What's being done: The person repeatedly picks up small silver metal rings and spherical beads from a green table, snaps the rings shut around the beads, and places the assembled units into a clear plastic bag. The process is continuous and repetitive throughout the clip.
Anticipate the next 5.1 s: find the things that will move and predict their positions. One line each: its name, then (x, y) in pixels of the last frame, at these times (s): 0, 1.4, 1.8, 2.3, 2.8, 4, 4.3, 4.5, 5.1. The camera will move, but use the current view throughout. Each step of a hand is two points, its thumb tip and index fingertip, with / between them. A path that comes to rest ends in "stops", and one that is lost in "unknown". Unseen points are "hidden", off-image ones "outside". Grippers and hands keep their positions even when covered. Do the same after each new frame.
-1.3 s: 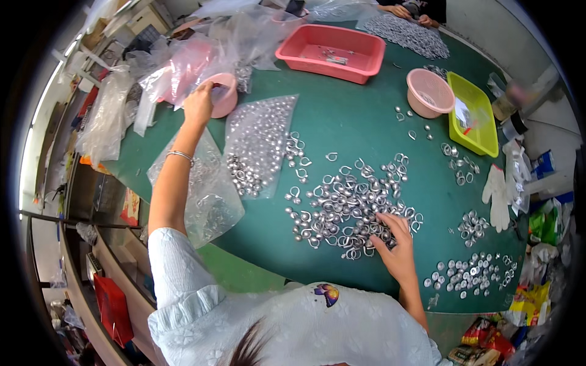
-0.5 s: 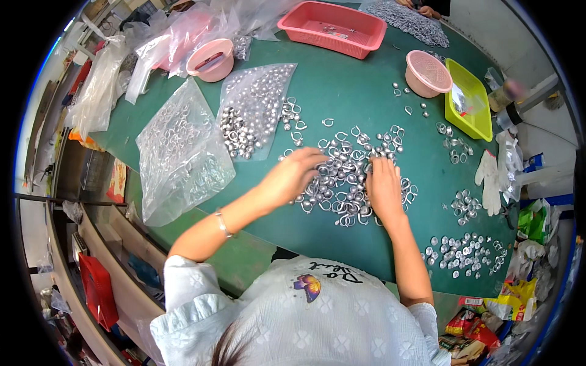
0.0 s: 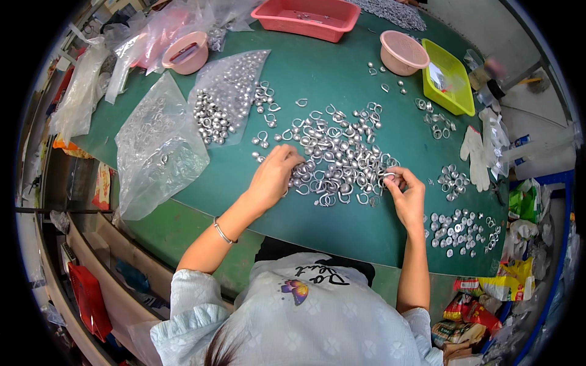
silver ring with bead: (390, 177) (391, 207) (370, 213) (363, 216) (365, 220) (367, 223) (364, 224) (355, 233) (375, 217)
left hand: (289, 168)/(301, 160) (344, 220)/(351, 187) (355, 214)/(360, 210) (349, 211)/(354, 205) (352, 213)/(353, 214) (355, 221)/(359, 213) (354, 216)/(359, 216) (348, 205)/(353, 209) (365, 216)/(371, 200)
right hand: (388, 181)/(389, 172) (406, 200)/(395, 194) (374, 215)/(369, 202) (368, 218)/(365, 209) (373, 218)/(364, 212) (374, 221)/(364, 225) (368, 219)/(363, 225) (359, 225)/(359, 227) (383, 204)/(369, 216)

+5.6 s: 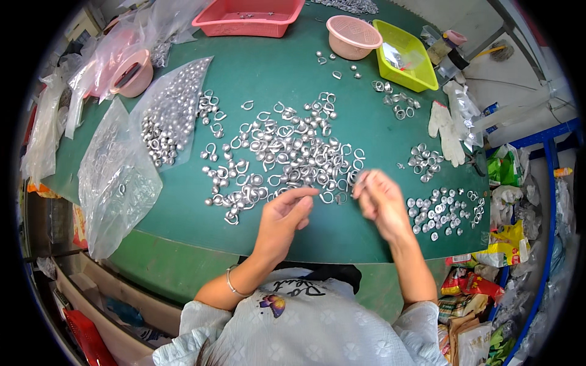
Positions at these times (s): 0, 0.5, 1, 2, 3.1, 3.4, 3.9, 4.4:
silver ring with bead: (357, 185) (399, 111) (397, 119) stops
bunch of silver rings: (300, 214) (284, 216) (298, 243) (321, 283) (326, 273) (321, 274) (317, 277) (319, 279)
small dull metal ring piece: (340, 198) (340, 198) (340, 198) (340, 198) (340, 198) (340, 198) (476, 227) hidden
left hand: (311, 201)/(318, 194) (297, 215)/(302, 209) (312, 227)/(322, 221) (334, 275)/(346, 277) (328, 256)/(339, 261) (330, 261)/(338, 263) (330, 262)/(331, 274) (337, 270)/(342, 274)
right hand: (370, 175)/(361, 183) (398, 115)/(403, 114) (359, 171)/(359, 153) (351, 200)/(357, 183) (334, 265)/(335, 251) (345, 232)/(351, 216) (470, 224)/(475, 223) (444, 210)/(449, 201)

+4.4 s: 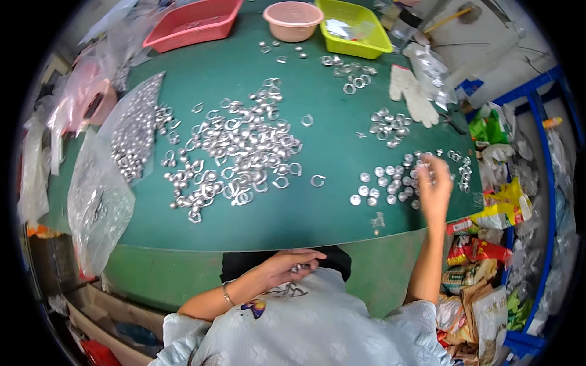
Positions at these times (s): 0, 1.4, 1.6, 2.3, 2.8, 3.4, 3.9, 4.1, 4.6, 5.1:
bunch of silver rings: (299, 267) (289, 265) (287, 265) (291, 275) (287, 276) (288, 246) (284, 202) (286, 206) (272, 182) (256, 181)
open silver ring: (318, 181) (281, 182) (285, 234) hidden hidden hidden hidden hidden hidden hidden
left hand: (314, 255)/(323, 259) (294, 252)/(307, 255) (288, 252)/(304, 254) (299, 252)/(305, 273) (296, 252)/(310, 266) (287, 224)/(303, 225) (269, 178)/(287, 175) (279, 181)/(295, 176) (263, 158)/(279, 155) (247, 158)/(261, 165)
right hand: (422, 172)/(426, 162) (286, 202)/(286, 186) (292, 244)/(289, 237) (307, 186)/(302, 175) (328, 152)/(330, 144) (304, 153)/(307, 148) (292, 179)/(292, 166) (315, 123)/(319, 111) (289, 86)/(286, 81) (296, 71)/(291, 69)

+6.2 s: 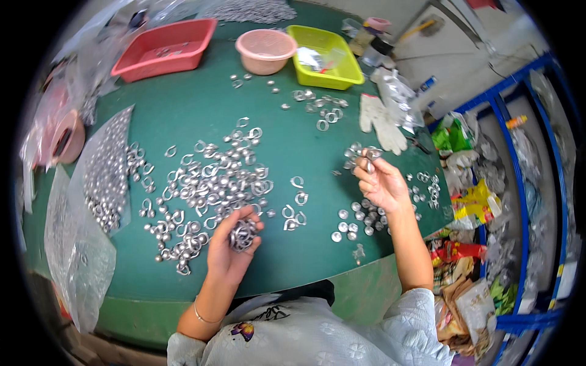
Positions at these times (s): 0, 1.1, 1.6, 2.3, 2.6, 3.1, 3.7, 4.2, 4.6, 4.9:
bunch of silver rings: (243, 235) (254, 246) (272, 248) (255, 245) (251, 240) (256, 244) (263, 245) (254, 254) (262, 254) (268, 250)
silver ring with bead: hidden hidden hidden (273, 133) (273, 162) (287, 167) (289, 188) (278, 188) (275, 224) (285, 235)
left hand: (233, 212)/(250, 208) (248, 222)/(258, 218) (264, 223)/(280, 221) (251, 224)/(263, 217) (248, 221)/(256, 211) (253, 225)/(261, 213) (248, 219)/(273, 216) (236, 235)/(258, 223) (245, 240)/(264, 223) (250, 234)/(268, 222)
right hand: (376, 155)/(368, 155) (442, 190)/(441, 187) (311, 228)/(300, 218) (275, 133)/(274, 132) (277, 155)/(276, 153) (290, 158)/(289, 158) (286, 188)/(286, 187) (276, 192)/(277, 180) (276, 217)/(270, 214) (274, 236)/(270, 226)

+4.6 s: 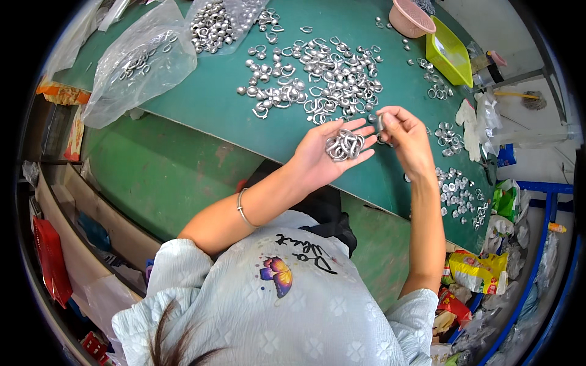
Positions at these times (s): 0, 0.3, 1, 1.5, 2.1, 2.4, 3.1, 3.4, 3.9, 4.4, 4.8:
bunch of silver rings: (344, 145) (354, 144) (365, 170) (368, 180) (365, 153) (363, 142) (361, 129) (358, 117) (351, 122) (351, 117) (349, 117)
silver ring with bead: (377, 123) (384, 133) hidden hidden hidden hidden hidden hidden hidden hidden hidden
silver ring with bead: hidden hidden (406, 129) (415, 133) (392, 139) (384, 128) (386, 119) (387, 120) (379, 109) (380, 105) (382, 99)
left hand: (342, 119)/(363, 121) (350, 117)/(369, 120) (375, 150)/(387, 157) (381, 157)/(389, 175) (384, 135)/(383, 140) (377, 126)/(378, 129) (377, 112)/(382, 117) (380, 120)/(384, 113) (373, 112)/(377, 118) (372, 94)/(377, 115) (372, 99)/(375, 107)
right hand: (384, 114)/(377, 113) (375, 128)/(376, 117) (403, 131)/(403, 124) (415, 134)/(413, 125) (388, 146)/(391, 129) (390, 134)/(391, 122) (393, 123)/(389, 111) (401, 117)/(389, 112) (378, 114)/(377, 106) (382, 112)/(376, 103) (389, 104)/(379, 100)

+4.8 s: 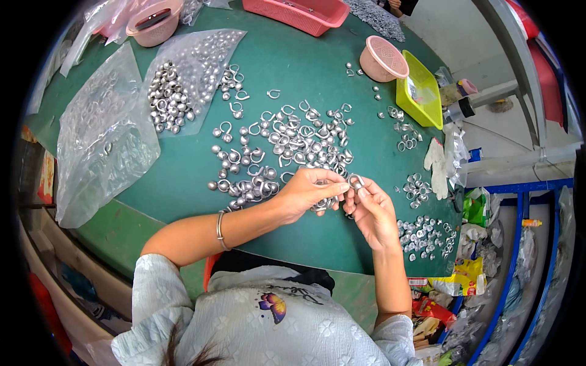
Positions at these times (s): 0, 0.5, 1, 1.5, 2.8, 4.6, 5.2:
bunch of silver rings: (322, 204) (321, 202) (324, 202) (325, 203) (320, 193) (329, 232) (325, 227)
left hand: (346, 186)/(348, 188) (344, 186)/(344, 187) (343, 184)/(345, 188) (343, 187)/(345, 191) (332, 179)/(345, 176) (337, 210)/(347, 211) (325, 204)/(341, 205)
right hand: (361, 189)/(352, 182) (353, 192)/(349, 188) (360, 180)/(352, 183) (363, 183)/(352, 191) (367, 192)/(369, 181) (344, 237)/(344, 232) (363, 209)/(365, 201)

